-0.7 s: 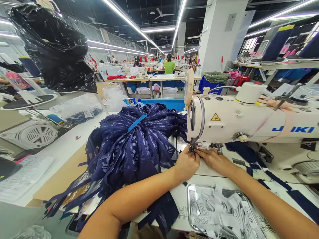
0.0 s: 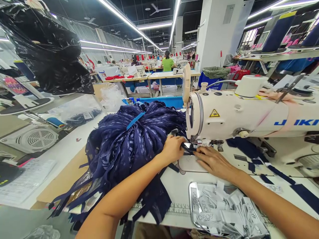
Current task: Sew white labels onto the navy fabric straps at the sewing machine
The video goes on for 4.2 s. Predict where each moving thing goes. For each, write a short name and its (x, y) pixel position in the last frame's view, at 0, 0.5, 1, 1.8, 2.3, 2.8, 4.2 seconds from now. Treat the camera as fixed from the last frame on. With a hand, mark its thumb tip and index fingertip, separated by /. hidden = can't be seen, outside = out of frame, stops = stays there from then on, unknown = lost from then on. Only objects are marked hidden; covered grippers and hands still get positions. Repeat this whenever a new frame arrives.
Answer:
left hand: (180, 148)/(186, 144) (186, 160)/(193, 156) (180, 159)/(184, 153) (191, 155)/(190, 154) (192, 155)/(191, 157) (187, 159)/(192, 155) (186, 149)/(188, 145)
right hand: (199, 160)/(193, 154) (202, 158)/(193, 156) (200, 160)/(194, 157) (202, 156)/(193, 155) (202, 157)/(194, 156) (202, 158)/(194, 155) (210, 162)/(204, 160)

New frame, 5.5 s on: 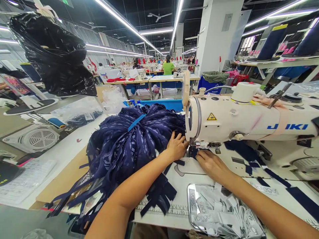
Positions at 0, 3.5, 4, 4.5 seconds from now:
right hand: (203, 160)/(199, 162) (204, 159)/(202, 156) stops

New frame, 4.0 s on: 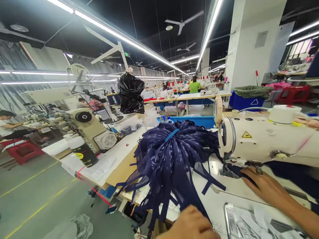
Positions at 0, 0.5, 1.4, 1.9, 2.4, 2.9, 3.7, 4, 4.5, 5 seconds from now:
navy fabric strap: (233, 170) (232, 168) (240, 167) (240, 167) (240, 167) (240, 167) (240, 167) (240, 167) (240, 167) hidden
navy fabric strap: (209, 181) (209, 181) (227, 210) (222, 205) (233, 176) (221, 171) (222, 175) (220, 175) (221, 174) (220, 178)
white label: hidden hidden hidden hidden hidden hidden hidden (272, 199) (247, 192) (222, 173)
right hand: (243, 176)/(240, 171) (243, 174)/(240, 172) (190, 152)/(191, 154) (234, 180)/(228, 176) (259, 193)/(249, 186) (259, 188)/(251, 187) (274, 217)/(253, 210) (268, 200)/(263, 203) (251, 183)/(252, 191) (227, 167)/(230, 174)

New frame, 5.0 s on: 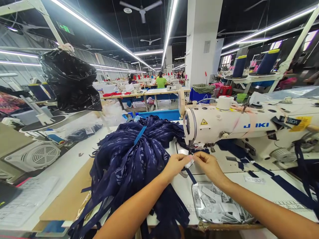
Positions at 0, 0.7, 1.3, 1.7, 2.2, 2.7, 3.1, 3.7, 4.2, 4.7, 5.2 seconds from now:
navy fabric strap: (188, 167) (187, 167) (187, 166) (195, 160) (195, 163) (195, 164) (195, 167) (196, 169) (196, 167) (198, 168) (195, 162)
small navy fabric tab: hidden hidden hidden (218, 144) (215, 159) (210, 157) (202, 157) (200, 163) (198, 160) (200, 164) (199, 160)
left hand: (193, 156)/(191, 166) (194, 161)/(192, 165) (194, 163)/(191, 167) (195, 161)/(192, 164) (194, 164)/(191, 168) (193, 165)/(191, 168) (194, 169)/(191, 171) (194, 171)/(192, 174) (195, 171)/(192, 173) (195, 172)/(193, 174) (191, 165)/(190, 167)
right hand: (193, 156)/(195, 162) (193, 159)/(195, 162) (202, 157)/(201, 157) (223, 141)/(219, 139) (218, 160)/(213, 156) (215, 164)/(214, 166) (203, 160)/(203, 164) (198, 162)/(199, 165) (201, 165)/(199, 169) (198, 162)/(200, 165) (198, 162)/(202, 166)

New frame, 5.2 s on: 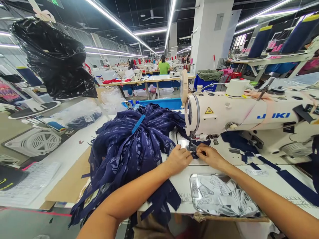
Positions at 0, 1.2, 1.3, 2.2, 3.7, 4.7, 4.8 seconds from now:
navy fabric strap: (194, 153) (192, 151) (192, 148) (192, 144) stops
small navy fabric tab: (199, 152) (193, 146) (193, 145) (194, 144) (194, 144) (199, 147) (199, 147)
left hand: (190, 156)/(188, 158) (189, 162)/(190, 162) (190, 160)/(192, 160) (195, 155)/(195, 156) (184, 154)/(191, 150) (184, 146)/(187, 142) (185, 145)/(187, 142)
right hand: (197, 153)/(201, 157) (204, 155)/(193, 154) (205, 152)/(194, 151) (205, 148)/(193, 146) (197, 154)/(192, 147) (205, 156)/(201, 151) (208, 155)/(202, 152)

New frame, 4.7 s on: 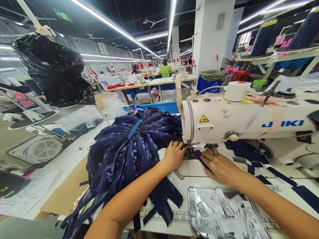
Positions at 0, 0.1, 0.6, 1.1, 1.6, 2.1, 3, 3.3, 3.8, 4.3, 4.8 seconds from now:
navy fabric strap: (191, 153) (191, 153) (191, 153) (179, 131) (175, 134) (172, 155) (172, 172) (166, 155) (165, 159) (191, 175) (184, 169)
white label: hidden hidden hidden hidden hidden hidden (171, 170) (174, 163) (190, 175) (209, 178) (191, 172)
left hand: (183, 154)/(187, 150) (184, 154)/(187, 150) (183, 154)/(187, 150) (179, 139)/(180, 136) (175, 138)/(174, 142) (172, 162)/(169, 166) (172, 170)/(169, 176) (161, 171)/(164, 171) (163, 173)/(164, 175) (184, 173)/(190, 171) (176, 180)/(182, 177)
right hand: (206, 166)/(202, 161) (210, 166)/(202, 162) (211, 162)/(203, 163) (216, 149)/(212, 153) (236, 163)/(233, 161) (210, 164)/(219, 170) (177, 160)/(182, 165) (176, 164)/(180, 167) (189, 177)/(199, 187) (210, 180)/(211, 189) (193, 175)/(196, 183)

